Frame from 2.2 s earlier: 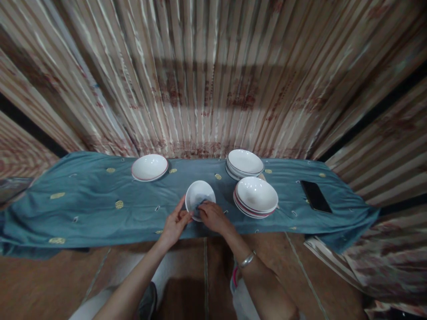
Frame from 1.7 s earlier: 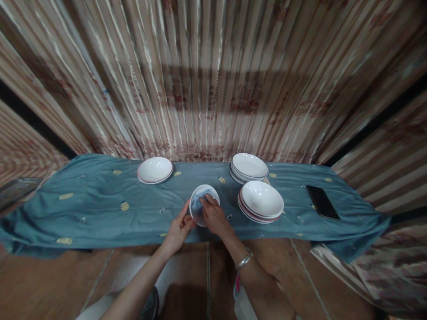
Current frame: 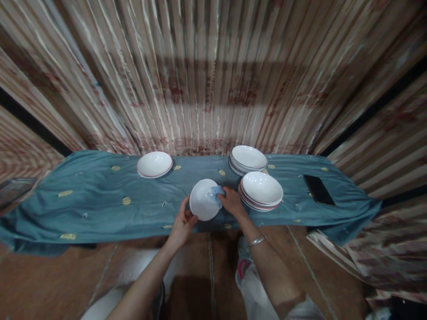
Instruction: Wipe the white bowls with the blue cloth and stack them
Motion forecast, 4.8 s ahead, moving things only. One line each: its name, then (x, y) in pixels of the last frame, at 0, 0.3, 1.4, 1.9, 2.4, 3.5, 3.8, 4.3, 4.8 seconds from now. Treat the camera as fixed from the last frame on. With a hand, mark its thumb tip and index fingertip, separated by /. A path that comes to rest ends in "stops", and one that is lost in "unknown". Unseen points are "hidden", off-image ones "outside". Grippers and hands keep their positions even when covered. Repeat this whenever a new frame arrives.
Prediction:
white bowl with red flower pattern: (206, 200) (202, 204) (190, 198) (194, 197) (196, 198) (186, 195) (185, 194) (182, 194) (177, 193)
small blue cloth: (216, 192) (213, 191) (198, 202) (199, 201) (187, 197) (189, 210) (188, 211) (205, 185) (169, 187)
left hand: (200, 213)/(189, 196) (191, 205)/(189, 202) (183, 208)/(177, 200) (186, 209)/(182, 198) (187, 211)/(183, 199) (183, 210)/(172, 194) (180, 215)/(186, 199) (182, 200)/(185, 197) (166, 195)/(169, 195)
right hand: (219, 194)/(220, 191) (217, 194)/(216, 187) (200, 207)/(203, 195) (199, 210)/(193, 204) (188, 206)/(186, 192) (193, 211)/(186, 209) (190, 212)/(183, 210) (208, 185)/(206, 178) (171, 202)/(165, 189)

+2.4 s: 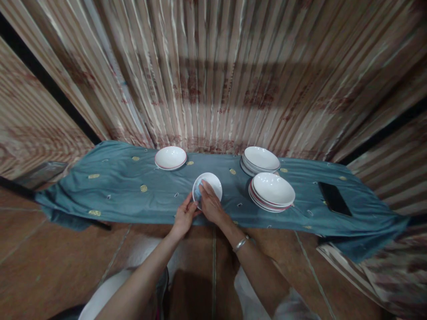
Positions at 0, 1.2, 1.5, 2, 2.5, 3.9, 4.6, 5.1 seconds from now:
white bowl with red flower pattern: (207, 191) (199, 188) (198, 186) (196, 186) (191, 184) (186, 188) (189, 189) (190, 189)
small blue cloth: (199, 189) (200, 202) (199, 202) (217, 179) (184, 177) (187, 176) (200, 178) (196, 177)
left hand: (199, 201)/(195, 191) (195, 200)/(186, 185) (191, 206)/(198, 191) (196, 190)/(198, 189) (182, 184)/(184, 185) (177, 185)/(184, 186) stops
right hand: (199, 198)/(198, 185) (204, 203)/(197, 201) (201, 203)/(195, 200) (220, 179)/(218, 173) (185, 191)/(181, 179) (185, 197)/(183, 179) (204, 178)/(200, 172) unknown

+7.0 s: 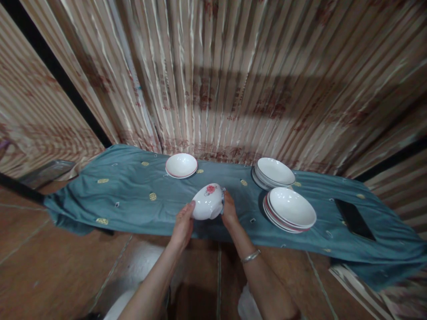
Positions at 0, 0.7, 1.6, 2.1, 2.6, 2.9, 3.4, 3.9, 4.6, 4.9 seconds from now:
small blue cloth: (223, 196) (205, 188) (216, 203) (226, 193) (204, 188) (199, 190) (215, 189) (220, 201) (214, 188) (197, 193)
left hand: (195, 201)/(200, 201) (199, 203)/(199, 199) (192, 198)/(193, 198) (200, 200)/(200, 198) (201, 203)/(199, 200) (201, 205)/(199, 203) (198, 204)/(201, 201) (198, 202)/(199, 200) (205, 207)/(200, 200) (200, 206)/(200, 201)
right hand: (225, 190)/(221, 186) (206, 203)/(203, 186) (218, 193)/(213, 191) (226, 187)/(222, 182) (207, 205)/(202, 189) (205, 205)/(198, 189) (218, 192)/(213, 183) (221, 195)/(215, 189) (217, 197)/(215, 183) (201, 210)/(194, 194)

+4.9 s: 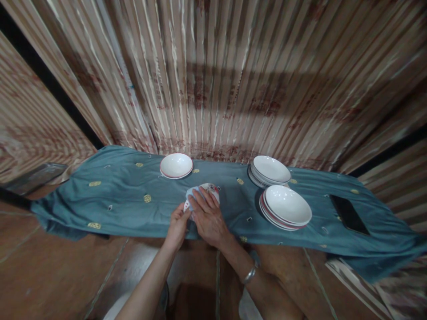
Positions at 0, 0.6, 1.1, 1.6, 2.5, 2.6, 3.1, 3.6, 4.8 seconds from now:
white bowl with red flower pattern: (202, 201) (201, 202) (192, 204) (187, 203) (190, 202) (191, 202) (193, 201) (194, 201) (190, 202)
small blue cloth: (191, 195) (218, 200) (208, 209) (194, 208) (198, 211) (196, 213) (195, 201) (203, 194) (193, 211)
left hand: (195, 207)/(195, 202) (195, 206)/(199, 201) (186, 201)/(188, 196) (181, 201)/(185, 195) (184, 201)/(186, 196) (185, 201)/(188, 197) (185, 200)/(191, 198) (186, 200)/(191, 198) (176, 202)/(184, 194)
right hand: (196, 211)/(189, 196) (218, 191)/(213, 187) (211, 199)/(209, 192) (193, 219)/(197, 199) (201, 216)/(195, 202) (199, 217)/(192, 203) (200, 210)/(194, 194) (206, 199)/(200, 189) (193, 226)/(193, 207)

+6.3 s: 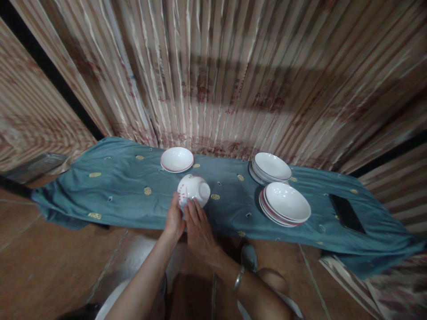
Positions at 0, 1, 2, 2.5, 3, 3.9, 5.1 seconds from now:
white bowl with red flower pattern: (193, 192) (203, 194) (204, 188) (207, 186) (203, 189) (206, 190) (211, 199)
small blue cloth: (185, 206) (193, 190) (219, 196) (206, 208) (210, 209) (217, 211) (235, 199)
left hand: (177, 193)/(186, 189) (189, 195)/(196, 194) (194, 188)/(199, 187) (204, 191)/(206, 192) (206, 200)/(208, 199) (209, 202)/(213, 199) (199, 208)/(194, 197)
right hand: (190, 222)/(184, 205) (195, 195)/(194, 179) (218, 187)/(214, 185) (202, 198)/(197, 202) unknown

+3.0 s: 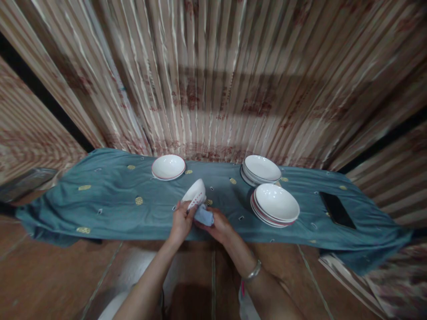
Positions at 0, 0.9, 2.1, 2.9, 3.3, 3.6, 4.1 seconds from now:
white bowl with red flower pattern: (194, 196) (197, 196) (203, 206) (204, 208) (205, 207) (205, 207) (208, 210)
small blue cloth: (202, 215) (208, 216) (227, 203) (209, 188) (192, 196) (193, 215) (212, 203)
left hand: (198, 206)/(200, 205) (200, 208)/(204, 205) (191, 215)/(187, 204) (198, 220)/(190, 203) (197, 220)/(190, 204) (197, 222)/(192, 205) (199, 223)/(194, 203)

